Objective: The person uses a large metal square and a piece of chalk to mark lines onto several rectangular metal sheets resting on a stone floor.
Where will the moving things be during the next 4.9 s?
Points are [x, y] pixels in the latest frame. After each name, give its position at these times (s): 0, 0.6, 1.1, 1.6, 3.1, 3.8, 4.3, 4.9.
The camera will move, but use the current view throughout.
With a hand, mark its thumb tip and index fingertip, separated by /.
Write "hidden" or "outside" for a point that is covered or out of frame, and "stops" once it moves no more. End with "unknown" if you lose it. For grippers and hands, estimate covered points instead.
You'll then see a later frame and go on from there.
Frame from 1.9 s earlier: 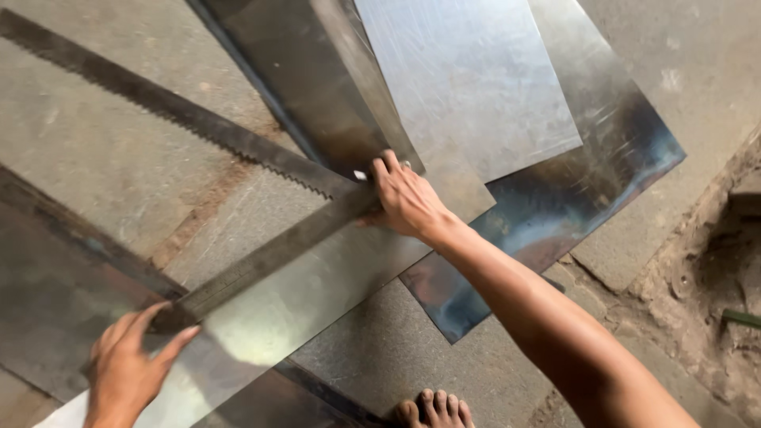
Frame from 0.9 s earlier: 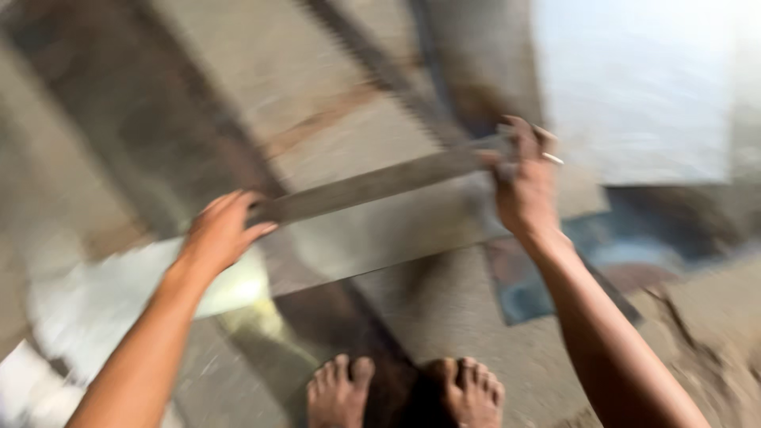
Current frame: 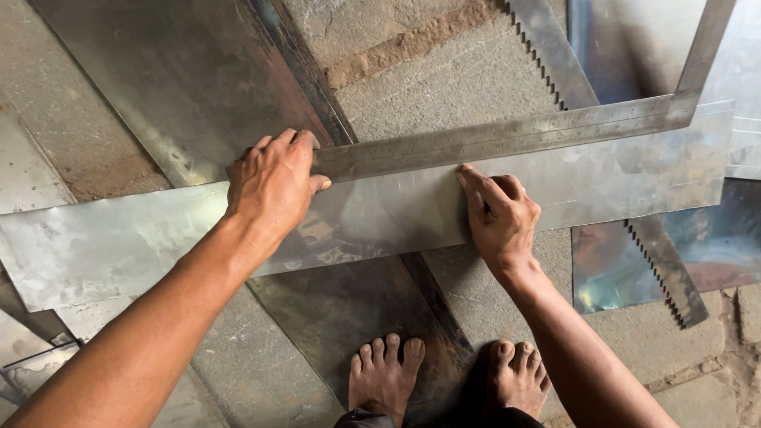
large L-shaped metal square: [487, 141] [474, 152] [472, 153] [460, 159] [490, 184] [458, 207] [453, 214] [470, 204]
white chalk piece: hidden hidden hidden hidden [615, 156] [447, 295] hidden hidden
left hand: [327, 183]/[306, 158] [330, 189]/[308, 164] [326, 187]/[310, 160] [322, 192]/[309, 167] [335, 208]/[319, 169] [340, 232]/[322, 205] [335, 237]/[318, 209] [351, 237]/[332, 215]
right hand: [471, 181]/[466, 164] [429, 200]/[424, 183] [423, 254]/[419, 253] [379, 208]/[373, 192] [581, 193]/[630, 151] [465, 316]/[457, 282] [426, 320]/[421, 309] [473, 232]/[472, 225]

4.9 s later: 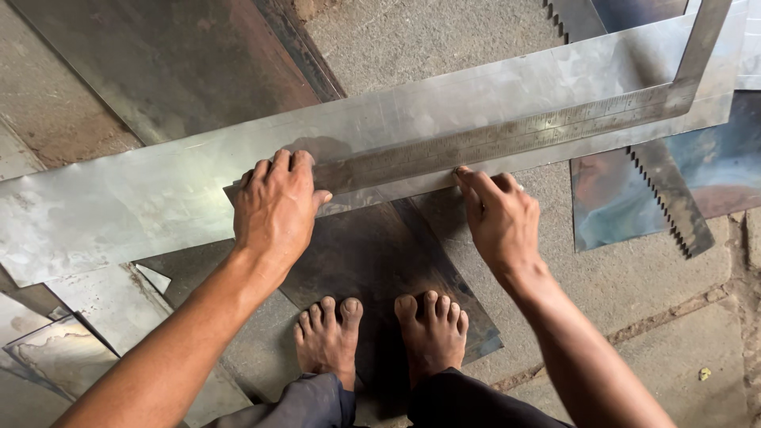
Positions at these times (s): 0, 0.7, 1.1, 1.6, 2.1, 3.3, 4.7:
large L-shaped metal square: [458, 150] [449, 158] [452, 158] [452, 160] [452, 155] [219, 279] [212, 287]
left hand: [327, 197]/[304, 174] [324, 202]/[302, 179] [327, 202]/[306, 177] [326, 204]/[305, 178] [325, 197]/[307, 173] [235, 292]/[194, 264] [357, 217]/[340, 142]
right hand: [464, 181]/[462, 173] [430, 202]/[421, 188] [426, 201]/[421, 186] [395, 227]/[388, 217] [387, 209]/[386, 197] [345, 262]/[342, 226] [404, 215]/[403, 179]

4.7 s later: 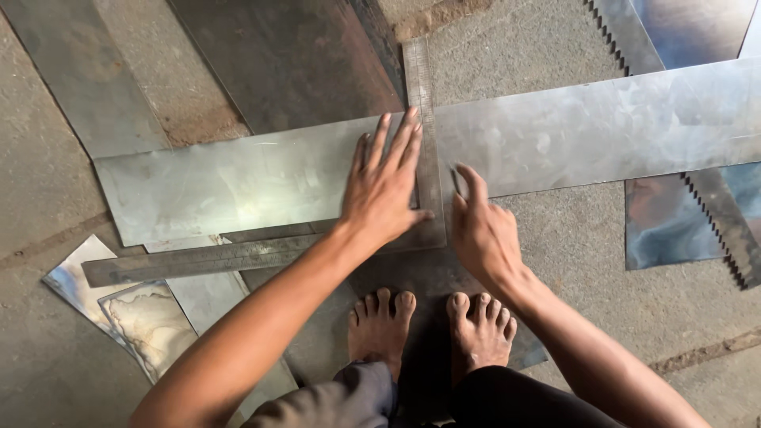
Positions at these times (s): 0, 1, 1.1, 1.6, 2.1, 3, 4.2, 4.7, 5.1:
large L-shaped metal square: [279, 252] [306, 243] [304, 244] [313, 242] [306, 243] [305, 238] [325, 249] [332, 235] [327, 246]
white chalk piece: [455, 180] hidden hidden [436, 228] [432, 227] [434, 223] hidden hidden [464, 236]
left hand: [413, 206]/[408, 136] [307, 261]/[276, 221] [304, 259]/[274, 226] [303, 260]/[275, 229] [300, 261]/[268, 229] [303, 256]/[274, 223] [476, 235]/[472, 148] [331, 262]/[304, 220] [292, 266]/[264, 235]
right hand: [459, 207]/[461, 174] [423, 253]/[427, 215] [425, 250]/[432, 214] [435, 244]/[441, 207] [431, 245]/[441, 207] [433, 240]/[443, 203] [495, 194]/[494, 147] [456, 243]/[455, 207] [459, 249]/[467, 212]

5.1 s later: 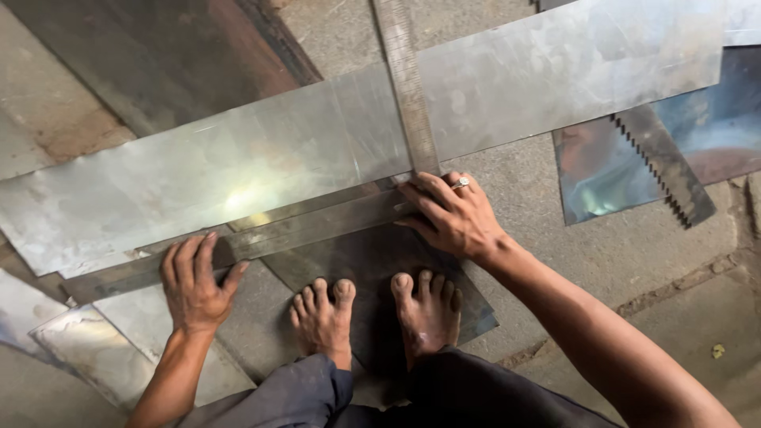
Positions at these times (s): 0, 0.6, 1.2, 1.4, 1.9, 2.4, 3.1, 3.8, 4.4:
large L-shaped metal square: [268, 239] [272, 239] [275, 244] [268, 247] [278, 239] [274, 257] [299, 233] [316, 129] [340, 120]
white chalk piece: [402, 208] [405, 208] [407, 213] [406, 215] hidden hidden hidden [454, 68] [473, 53]
long silver metal sheet: [375, 122] [375, 122] [375, 122] [375, 122] [375, 122] [375, 122] [435, 130] [590, 26] [590, 26]
left hand: [247, 263]/[212, 237] [254, 263]/[218, 236] [251, 267]/[215, 240] [252, 270]/[207, 238] [407, 159]/[423, 82] [449, 188]/[413, 90] [132, 174]/[69, 190] [225, 184]/[206, 142] [240, 173]/[221, 137]
right hand: [401, 222]/[399, 183] [408, 220]/[409, 177] [410, 226]/[409, 184] [412, 225]/[412, 185] [464, 167]/[474, 118] [484, 201]/[470, 166] [468, 228]/[444, 195] [426, 125]/[457, 68] [443, 106]/[483, 45]

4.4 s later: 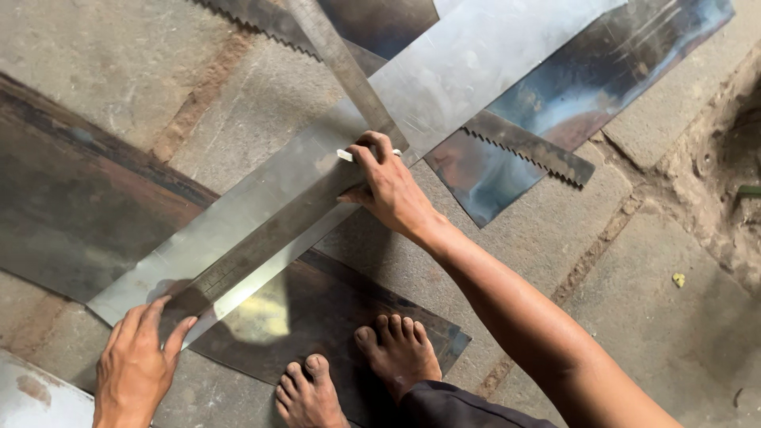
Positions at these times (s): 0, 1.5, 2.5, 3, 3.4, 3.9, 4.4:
large L-shaped metal square: [264, 243] [253, 255] [265, 239] [236, 209] [263, 174] [232, 199] [246, 196]
white chalk piece: [346, 156] hidden hidden [319, 121] [334, 96] [334, 108] hidden
left hand: [191, 321]/[165, 296] [198, 311]/[183, 310] [203, 300]/[185, 295] [185, 270]/[153, 249] [187, 254]/[150, 231] [196, 250]/[160, 223] [192, 253]/[176, 256]
right hand: [342, 199]/[350, 148] [284, 332]/[290, 323] [292, 345]/[295, 330] [329, 161]/[331, 115] [335, 139]/[340, 89] [334, 148]/[327, 102] [262, 225]/[248, 215]

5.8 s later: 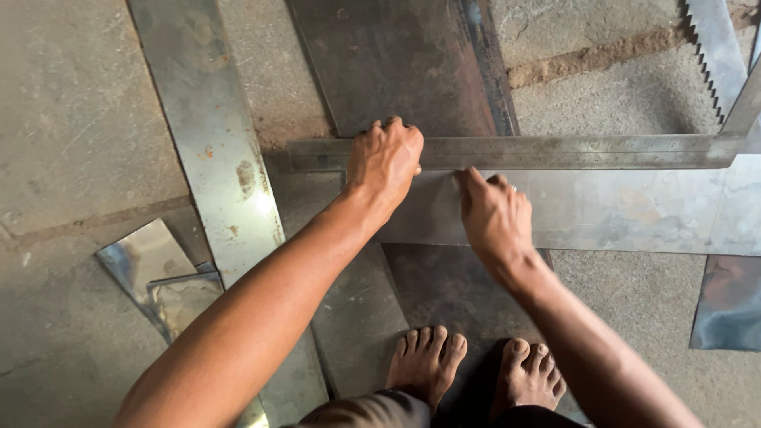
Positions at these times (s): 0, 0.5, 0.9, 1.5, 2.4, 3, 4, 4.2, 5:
large L-shaped metal square: [511, 152] [536, 153] [319, 270] [261, 264] [262, 261] [268, 271] [279, 267] [283, 262] [291, 265]
white chalk piece: hidden [539, 213] [478, 242] [400, 278] [401, 273] [481, 207] hidden hidden [424, 270]
left hand: [412, 166]/[399, 154] [438, 179]/[427, 148] [235, 290]/[213, 240] [321, 278]/[297, 244] [325, 277]/[300, 242] [426, 249]/[430, 172] [352, 288]/[332, 242] [331, 280]/[308, 242] [339, 281]/[316, 245]
right hand: [460, 181]/[460, 172] [516, 246]/[539, 221] [460, 292]/[458, 255] [407, 282]/[405, 251] [408, 280]/[407, 248] [492, 230]/[487, 207] [416, 295]/[411, 256] [421, 287]/[427, 250] [428, 285]/[437, 252]

